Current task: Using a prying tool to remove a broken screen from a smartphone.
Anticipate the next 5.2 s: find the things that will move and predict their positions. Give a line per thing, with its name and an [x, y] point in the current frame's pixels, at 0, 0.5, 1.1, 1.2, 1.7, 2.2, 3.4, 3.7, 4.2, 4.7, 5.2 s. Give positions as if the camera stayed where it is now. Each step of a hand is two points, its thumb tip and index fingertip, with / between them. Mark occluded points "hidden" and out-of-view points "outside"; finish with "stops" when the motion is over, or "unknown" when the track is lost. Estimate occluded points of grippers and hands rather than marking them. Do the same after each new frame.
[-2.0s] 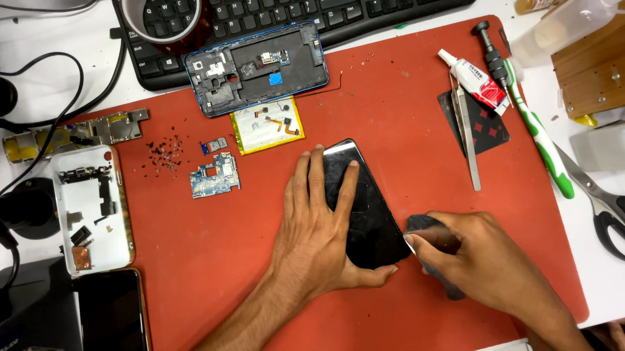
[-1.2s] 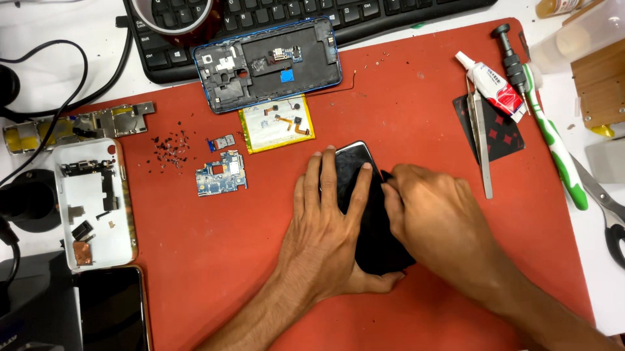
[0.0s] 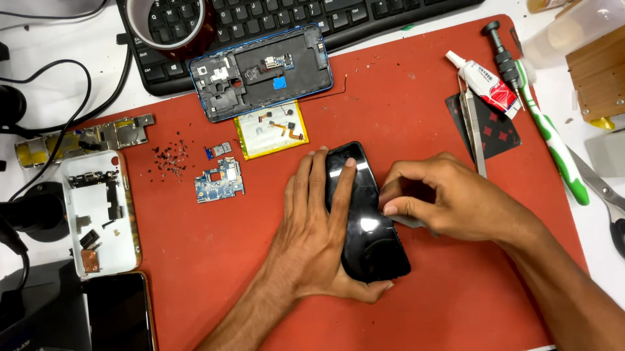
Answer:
black cracked phone screen: [365, 212] [363, 214] [362, 214] [362, 213] [362, 213] [362, 213] [354, 202] stops
flat metal prying tool: [410, 203] [412, 196] [411, 200] [410, 211] [408, 197] [412, 206] [434, 220] [442, 244] [409, 251] [399, 247] [401, 248]
left hand: [392, 282]/[349, 164] [391, 287]/[355, 172] [389, 287]/[353, 177] [389, 284]/[351, 178] [387, 285]/[353, 181] [386, 283]/[352, 181] [389, 271]/[347, 166] [393, 281]/[342, 156] stops
right hand: [384, 207]/[392, 210] [383, 198]/[391, 198] [383, 204]/[389, 205] [385, 218]/[391, 219] [379, 200]/[386, 194] [385, 207]/[394, 208] [424, 196]/[422, 200] [422, 232]/[422, 195] [413, 259]/[412, 246] [411, 253]/[401, 240] [414, 257]/[404, 239]

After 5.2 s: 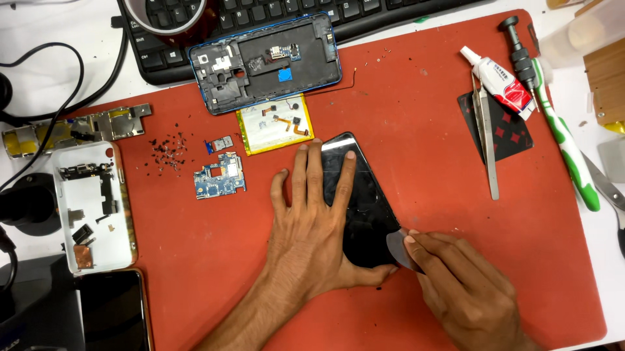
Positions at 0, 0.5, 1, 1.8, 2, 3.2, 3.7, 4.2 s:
black cracked phone screen: [358, 201] [359, 201] [358, 201] [360, 202] [360, 205] [366, 212] stops
flat metal prying tool: [407, 251] [397, 235] [393, 230] [452, 197] [443, 188] [418, 213] [400, 191] [400, 201]
left hand: [389, 273]/[349, 156] [390, 272]/[349, 155] [391, 272]/[348, 155] [390, 272]/[348, 156] [389, 274]/[353, 159] [385, 285]/[365, 170] stops
right hand: [421, 261]/[410, 241] [401, 235]/[399, 230] [400, 231]/[395, 224] [432, 186]/[436, 176] [426, 184]/[422, 167] [402, 206]/[428, 231] [388, 190]/[416, 210] [392, 204]/[415, 220]

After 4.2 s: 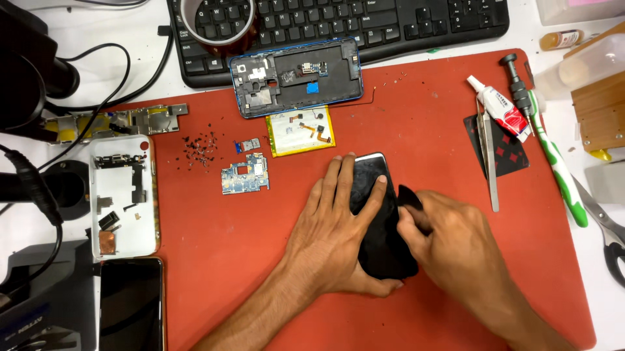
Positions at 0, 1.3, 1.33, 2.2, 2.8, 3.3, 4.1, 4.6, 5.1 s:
black cracked phone screen: [380, 217] [379, 217] [379, 217] [379, 217] [379, 216] [367, 217] stops
flat metal prying tool: [413, 209] [420, 229] [420, 233] [396, 158] [451, 241] [465, 203] [474, 138] [463, 137] [480, 186]
left hand: [394, 287]/[383, 178] [395, 285]/[379, 178] [396, 285]/[379, 178] [397, 287]/[373, 170] [397, 284]/[377, 168] [380, 289]/[366, 169] stops
right hand: [405, 211]/[426, 227] [411, 232]/[435, 252] [413, 238]/[434, 257] [388, 154]/[404, 172] [435, 227]/[425, 238] [453, 181]/[430, 192] [471, 112]/[439, 124] [460, 112]/[426, 114] [464, 169]/[440, 186]

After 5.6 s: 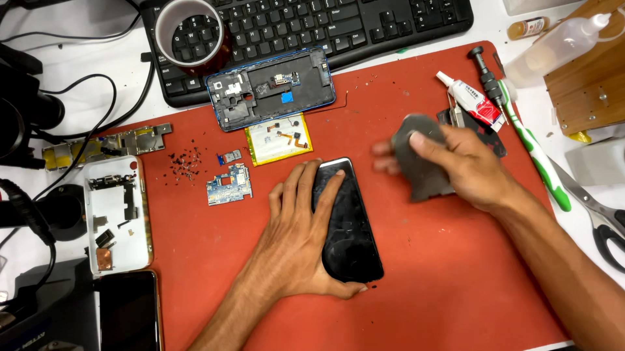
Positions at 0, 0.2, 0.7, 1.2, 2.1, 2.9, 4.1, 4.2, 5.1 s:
flat metal prying tool: [424, 158] [419, 155] [385, 184] [382, 177] [365, 172] [402, 254] [382, 210] [367, 178] [396, 245]
left hand: [363, 292]/[340, 174] [367, 297]/[341, 173] [367, 291]/[340, 173] [377, 287]/[342, 175] stops
right hand: [413, 140]/[389, 146] [409, 137]/[388, 144] [361, 170]/[371, 191] [361, 164]/[370, 188] [365, 178]/[383, 191] [394, 257]/[412, 273] [376, 211]/[398, 229] [368, 181]/[387, 201] [388, 248]/[409, 265]

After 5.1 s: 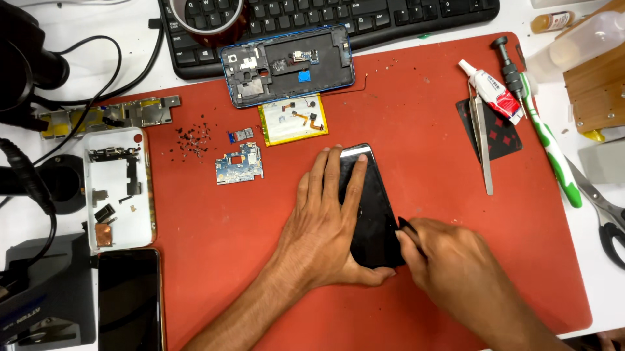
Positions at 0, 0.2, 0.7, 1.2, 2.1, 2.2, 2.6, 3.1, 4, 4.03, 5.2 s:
black cracked phone screen: [367, 207] [367, 207] [366, 208] [366, 213] [365, 210] [363, 212] [364, 210] [373, 208] [369, 190] stops
flat metal prying tool: [410, 234] [396, 198] [399, 144] [419, 179] [442, 152] [451, 144] [451, 143] [469, 134] [435, 165] [432, 164] [417, 158]
left hand: [390, 273]/[361, 160] [390, 270]/[362, 161] [393, 274]/[357, 158] [379, 211]/[363, 164] [341, 200]/[333, 191] [313, 240]/[371, 179] [338, 238]/[389, 198] [375, 217]/[351, 186] [358, 197]/[328, 221] [361, 196]/[331, 215] [399, 255]/[371, 149]
right hand: [402, 237]/[422, 254] [392, 201]/[410, 219] [382, 132]/[392, 155] [395, 174]/[399, 184] [423, 143]/[426, 147] [434, 132]/[434, 131] [433, 131]/[431, 131] [452, 121]/[447, 121] [415, 150]/[419, 164] [413, 149]/[421, 167] [397, 141]/[414, 168]

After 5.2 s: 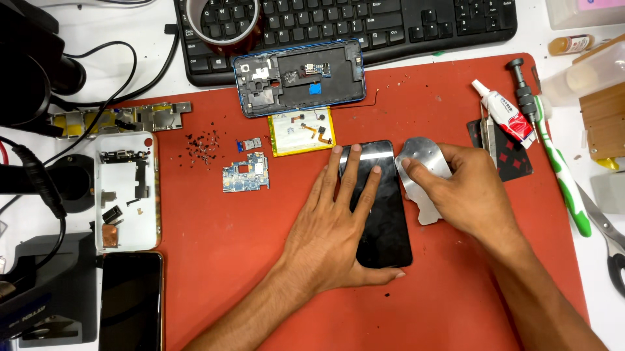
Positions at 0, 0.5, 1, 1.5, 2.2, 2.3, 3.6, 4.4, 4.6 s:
flat metal prying tool: [425, 178] [413, 161] [408, 156] [408, 171] [411, 196] [408, 172] [403, 146] [409, 179] [403, 151]
right hand: [405, 160]/[421, 188] [399, 163]/[428, 183] [399, 154]/[424, 176] [408, 174]/[417, 191] [407, 196]/[422, 219] [403, 172]/[419, 193] [399, 145]/[419, 167] [404, 182]/[421, 203] [397, 150]/[419, 168]

